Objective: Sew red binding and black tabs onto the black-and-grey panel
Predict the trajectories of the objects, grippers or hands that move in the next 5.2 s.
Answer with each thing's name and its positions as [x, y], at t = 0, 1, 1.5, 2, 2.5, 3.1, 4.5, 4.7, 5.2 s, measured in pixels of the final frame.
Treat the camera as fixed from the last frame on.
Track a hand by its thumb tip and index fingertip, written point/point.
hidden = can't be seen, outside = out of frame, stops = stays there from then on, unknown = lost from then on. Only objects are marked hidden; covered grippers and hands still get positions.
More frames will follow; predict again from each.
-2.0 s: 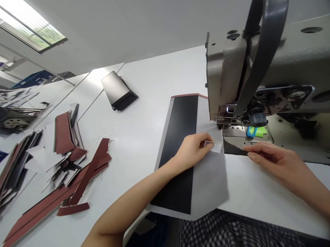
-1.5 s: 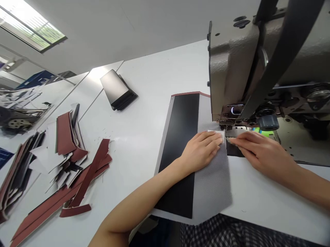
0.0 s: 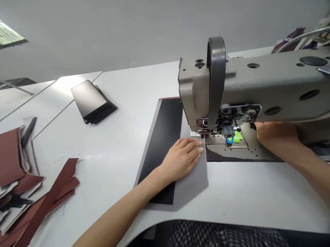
black-and-grey panel with red backing: [174, 148] [173, 148] [176, 146] [176, 145] [176, 145] [176, 136] [174, 128] stops
small white printed label: [199, 139] [194, 133] [194, 133] [194, 133] [194, 133] [192, 123] [190, 117] stops
black fabric tab: hidden [219, 188] [206, 144] [206, 144] [204, 145] hidden [202, 136] stops
left hand: [198, 156]/[201, 152] [213, 187]/[220, 182] [195, 152]/[200, 145] [201, 160]/[204, 149] [201, 161]/[203, 149] [200, 149]/[201, 142] [194, 153]/[198, 152] [195, 153]/[201, 153] [194, 155]/[202, 153]
right hand: [262, 127]/[261, 133] [223, 193]/[225, 193] [211, 140]/[210, 143] [210, 142]/[209, 143] [216, 153]/[204, 149] [239, 144]/[232, 144] [202, 148]/[206, 154] [204, 146]/[205, 150] [214, 151]/[202, 150]

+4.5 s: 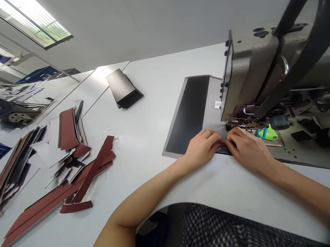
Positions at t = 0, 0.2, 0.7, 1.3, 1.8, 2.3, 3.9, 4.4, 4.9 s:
black-and-grey panel with red backing: [200, 115] [200, 115] [200, 116] [201, 107] [201, 109] [186, 137] [194, 144] [192, 141] [196, 143]
small white printed label: [218, 105] [218, 105] [218, 105] [217, 96] [217, 96] [195, 110] [189, 114] stops
black fabric tab: [228, 128] [228, 127] [228, 128] hidden hidden [208, 111] [204, 112] stops
left hand: [218, 143]/[221, 143] [219, 143]/[224, 144] [217, 145]/[226, 145] [216, 131]/[225, 132] [217, 131]/[225, 131] [225, 142]/[229, 135] [148, 123]/[153, 117] [156, 123]/[153, 116] [170, 127]/[165, 118]
right hand: [227, 139]/[230, 146] [230, 138]/[230, 142] [240, 145]/[225, 142] [240, 137]/[230, 134] [241, 138]/[230, 135] [241, 150]/[236, 142] [224, 158]/[224, 148] [222, 144]/[230, 145] unknown

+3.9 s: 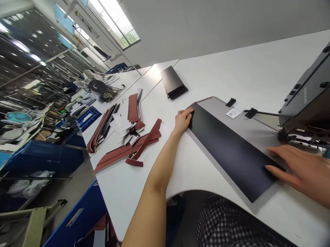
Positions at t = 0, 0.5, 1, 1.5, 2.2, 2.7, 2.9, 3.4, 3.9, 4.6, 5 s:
black-and-grey panel with red backing: [231, 143] [230, 140] [231, 143] [231, 141] [228, 137] [230, 135] [227, 135] [228, 134] [224, 133] stops
black fabric tab: [251, 113] [251, 112] [252, 114] [252, 113] [254, 113] stops
left hand: [190, 114]/[194, 110] [197, 115]/[194, 109] [209, 122]/[205, 112] [210, 118]/[200, 107] [266, 178]/[253, 142] [263, 173]/[264, 158] [264, 172]/[270, 169] [271, 176]/[270, 169] [270, 179]/[272, 171] stops
right hand: [267, 166]/[268, 156] [267, 152]/[277, 155] unknown

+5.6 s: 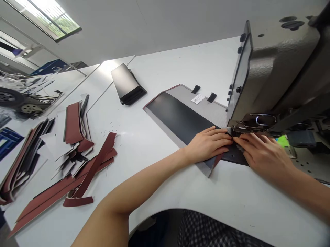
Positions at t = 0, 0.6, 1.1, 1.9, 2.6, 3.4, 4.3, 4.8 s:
black-and-grey panel with red backing: [187, 120] [184, 122] [185, 141] [181, 140] [181, 143] [185, 135] [182, 134] [180, 135]
small white printed label: [198, 99] [194, 100] [179, 116] [178, 114] [178, 116] [178, 108] stops
black fabric tab: [212, 97] [208, 97] [192, 109] [192, 108] [191, 109] [190, 102] stops
left hand: [229, 150]/[231, 143] [231, 146]/[232, 141] [214, 143]/[217, 136] [213, 152]/[222, 142] [223, 159]/[231, 146] [173, 125]/[171, 118] [191, 141]/[203, 138] [210, 151]/[228, 154]
right hand: [247, 148]/[234, 140] [248, 150]/[236, 143] [238, 169]/[234, 155] [237, 168]/[232, 155] [241, 175]/[234, 163] [249, 158]/[239, 152] [207, 171]/[214, 150] [249, 171]/[238, 157]

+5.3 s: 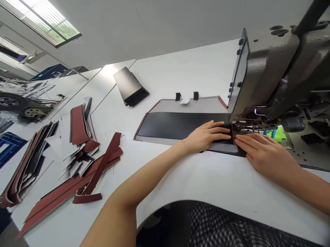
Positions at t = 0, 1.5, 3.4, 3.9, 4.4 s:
black-and-grey panel with red backing: [185, 123] [186, 109] [190, 194] [201, 190] [201, 196]
small white printed label: [185, 101] [185, 91] hidden [174, 173] [164, 175]
black fabric tab: [196, 96] [194, 85] hidden hidden [147, 189]
left hand: [213, 136]/[229, 139] [222, 125]/[228, 121] [230, 145]/[233, 136] [203, 118]/[210, 108] [173, 203]/[180, 186]

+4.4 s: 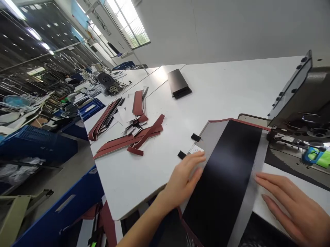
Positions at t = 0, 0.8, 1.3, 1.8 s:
black-and-grey panel with red backing: [223, 177] [199, 148] [188, 145] hidden
small white printed label: [196, 150] [181, 130] [176, 131] hidden
black fabric tab: [182, 155] [170, 130] [165, 132] hidden
left hand: [201, 170]/[208, 162] [182, 172]/[183, 157] [145, 183]/[156, 176] [123, 161]/[115, 155]
right hand: [268, 200]/[255, 179] [194, 148]/[192, 137] [217, 129]/[213, 117] unknown

